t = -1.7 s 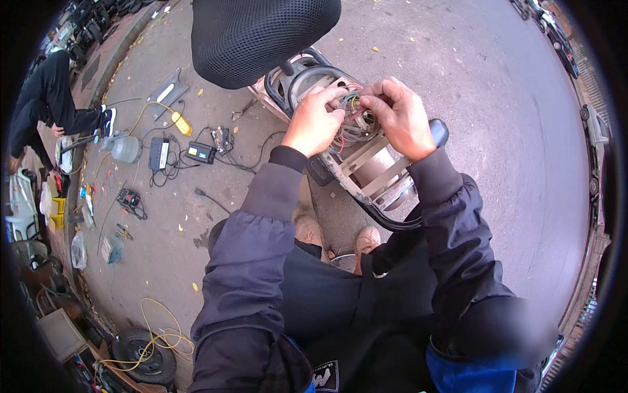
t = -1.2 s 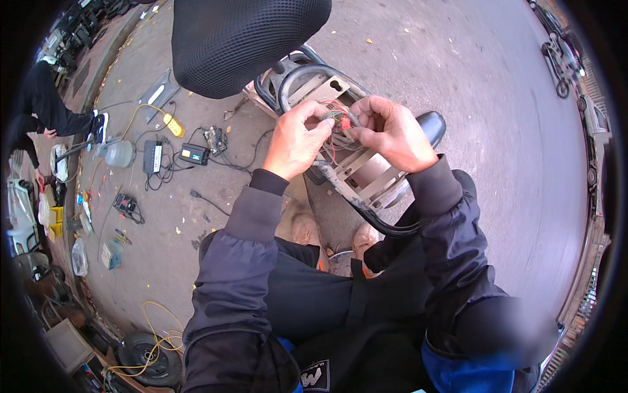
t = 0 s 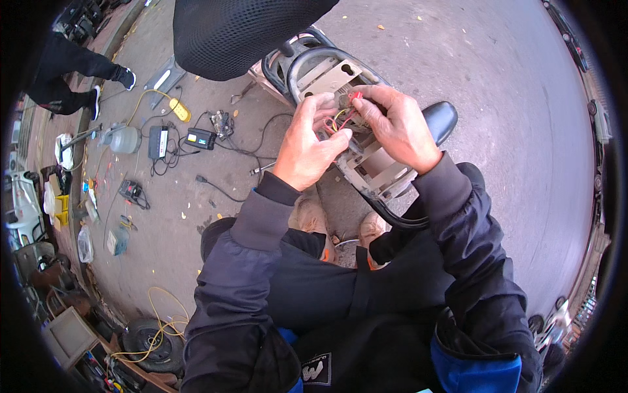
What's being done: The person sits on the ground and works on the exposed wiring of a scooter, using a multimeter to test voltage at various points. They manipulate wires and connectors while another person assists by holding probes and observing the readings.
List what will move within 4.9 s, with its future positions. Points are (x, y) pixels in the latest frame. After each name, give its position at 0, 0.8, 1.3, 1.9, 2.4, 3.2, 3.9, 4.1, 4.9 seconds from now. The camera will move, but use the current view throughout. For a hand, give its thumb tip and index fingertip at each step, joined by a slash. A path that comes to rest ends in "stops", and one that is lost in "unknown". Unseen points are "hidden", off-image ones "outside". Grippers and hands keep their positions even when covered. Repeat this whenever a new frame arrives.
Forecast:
left hand: (345, 132)/(332, 105) (360, 144)/(345, 122) (345, 112)/(339, 105) (338, 110)/(337, 103) (336, 103)/(334, 96) (343, 106)/(341, 100) (331, 100)/(327, 101) (327, 101)/(318, 98) (330, 108)/(329, 92)
right hand: (361, 106)/(356, 96) (344, 89)/(346, 88) (350, 88)/(344, 86) (368, 113)/(359, 99) (367, 121)/(364, 107) (366, 115)/(366, 112) (366, 118)/(364, 98) (368, 119)/(364, 93) (367, 114)/(373, 110)

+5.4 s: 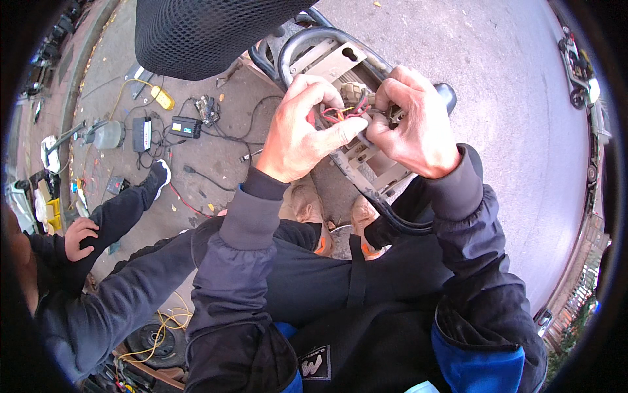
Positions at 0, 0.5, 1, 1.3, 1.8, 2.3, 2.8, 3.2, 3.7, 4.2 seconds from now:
multicolored wiring harness with connectors: (347, 108) (342, 114) (352, 102) (355, 100) (349, 98) (346, 95) (348, 98) stops
left hand: (350, 125)/(338, 106) (318, 120)/(331, 88) (333, 105)/(335, 70) (353, 113)/(337, 73) (329, 87)/(330, 71) (316, 89)/(312, 78) (328, 99)/(329, 83) (350, 103)/(337, 71) (348, 96)/(335, 78) (353, 105)/(346, 85)
right hand: (381, 117)/(391, 112) (374, 127)/(362, 106) (377, 97)/(363, 94) (380, 93)/(361, 87) (375, 91)/(365, 79) (375, 86)/(366, 70) (375, 101)/(369, 84) (376, 94)/(376, 81) (372, 92)/(370, 83) (376, 104)/(373, 94)

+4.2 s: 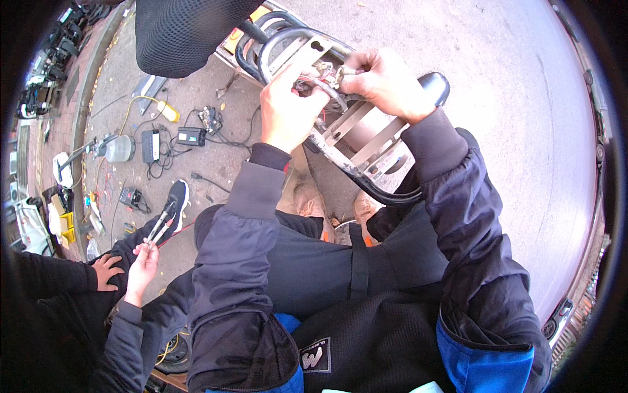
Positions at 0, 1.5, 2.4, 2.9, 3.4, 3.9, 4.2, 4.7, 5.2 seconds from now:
multicolored wiring harness with connectors: (324, 83) (324, 77) (329, 76) (332, 73) (333, 79) (324, 73) stops
left hand: (325, 90)/(317, 74) (310, 75)/(307, 61) (330, 79)/(317, 61) (317, 64)/(313, 41) (341, 62)/(331, 50) (304, 46)/(314, 46) (299, 47)/(310, 44) (305, 47)/(315, 44) (303, 53)/(313, 42)
right hand: (345, 85)/(344, 79) (351, 61)/(351, 50) (344, 69)/(345, 58) (355, 45)/(348, 46) (350, 48)/(340, 41) (353, 47)/(342, 32) (349, 60)/(341, 32) (377, 38)/(364, 17) (366, 34)/(358, 27)

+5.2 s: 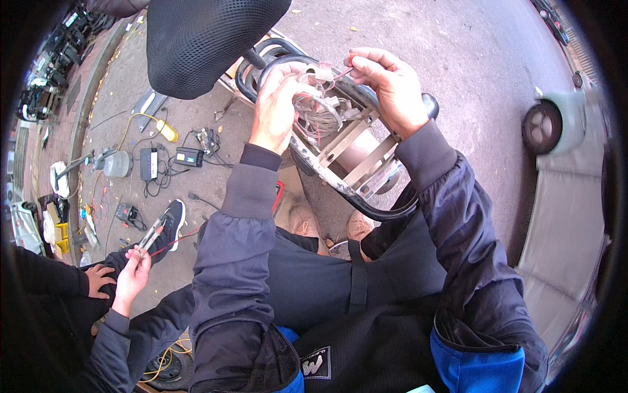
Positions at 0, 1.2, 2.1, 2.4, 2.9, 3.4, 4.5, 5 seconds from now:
multicolored wiring harness with connectors: (322, 100) (316, 101) (317, 105) (322, 107) (328, 116) (316, 133) (315, 117) (319, 115)
left hand: (299, 80)/(309, 70) (302, 76)/(314, 70) (299, 101)/(305, 92) (307, 115)/(308, 104) (318, 132)/(315, 123) (306, 108)/(311, 101) (291, 98)/(298, 94) (303, 102)/(310, 95)
right hand: (358, 62)/(350, 55) (352, 66)/(342, 59) (336, 98)/(330, 76) (336, 104)/(331, 94) (348, 114)/(341, 105) (337, 130)/(324, 121) (343, 102)/(330, 84) (354, 86)/(343, 75)

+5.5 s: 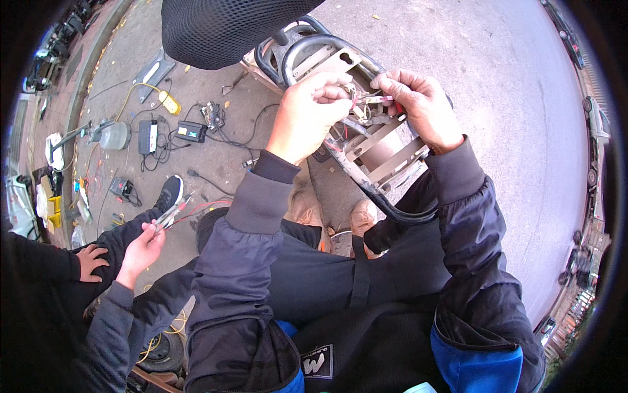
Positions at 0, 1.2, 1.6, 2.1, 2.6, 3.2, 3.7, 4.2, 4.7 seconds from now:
multicolored wiring harness with connectors: (357, 110) (356, 111) (356, 106) (353, 108) (359, 107) (360, 99) (365, 104) (361, 103) (348, 96)
left hand: (349, 103)/(352, 82) (344, 98)/(341, 82) (348, 93)/(340, 83) (340, 94)/(333, 83) (341, 111)/(353, 77) (364, 85)/(361, 78) (356, 88)/(357, 88) (353, 84)/(354, 86) (332, 75)/(340, 74)
right hand: (382, 84)/(371, 86) (375, 99)/(371, 102) (378, 95)/(376, 97) (372, 104)/(371, 104) (375, 93)/(367, 88) (376, 78)/(365, 76) (366, 78)/(361, 86) (371, 76)/(366, 83) (377, 79)/(367, 56)

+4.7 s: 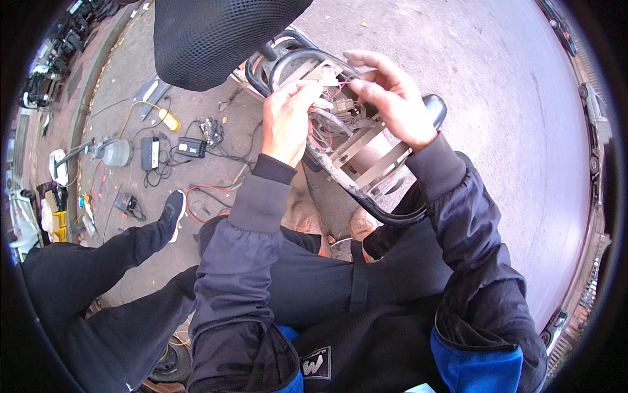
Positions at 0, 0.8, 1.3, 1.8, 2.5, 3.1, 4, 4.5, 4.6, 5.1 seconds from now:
multicolored wiring harness with connectors: (332, 106) (334, 107) (347, 95) (338, 107) (338, 102) (338, 100) (355, 98) (357, 105) (357, 107) (344, 106)
left hand: (315, 87)/(323, 85) (318, 87)/(329, 80) (337, 101)/(337, 84) (319, 99)/(323, 93) (317, 82)/(320, 70) (315, 84)/(318, 70) (351, 98)/(338, 87) (330, 114)/(335, 90) (340, 129)/(340, 105) (338, 124)/(339, 115)
right hand: (357, 87)/(346, 66) (350, 91)/(345, 80) (363, 74)/(360, 75) (359, 87)/(349, 61) (363, 78)/(364, 78) (365, 78)/(365, 77) (387, 111)/(376, 66) (378, 115)/(377, 95) (378, 115)/(377, 96) (382, 114)/(379, 100)

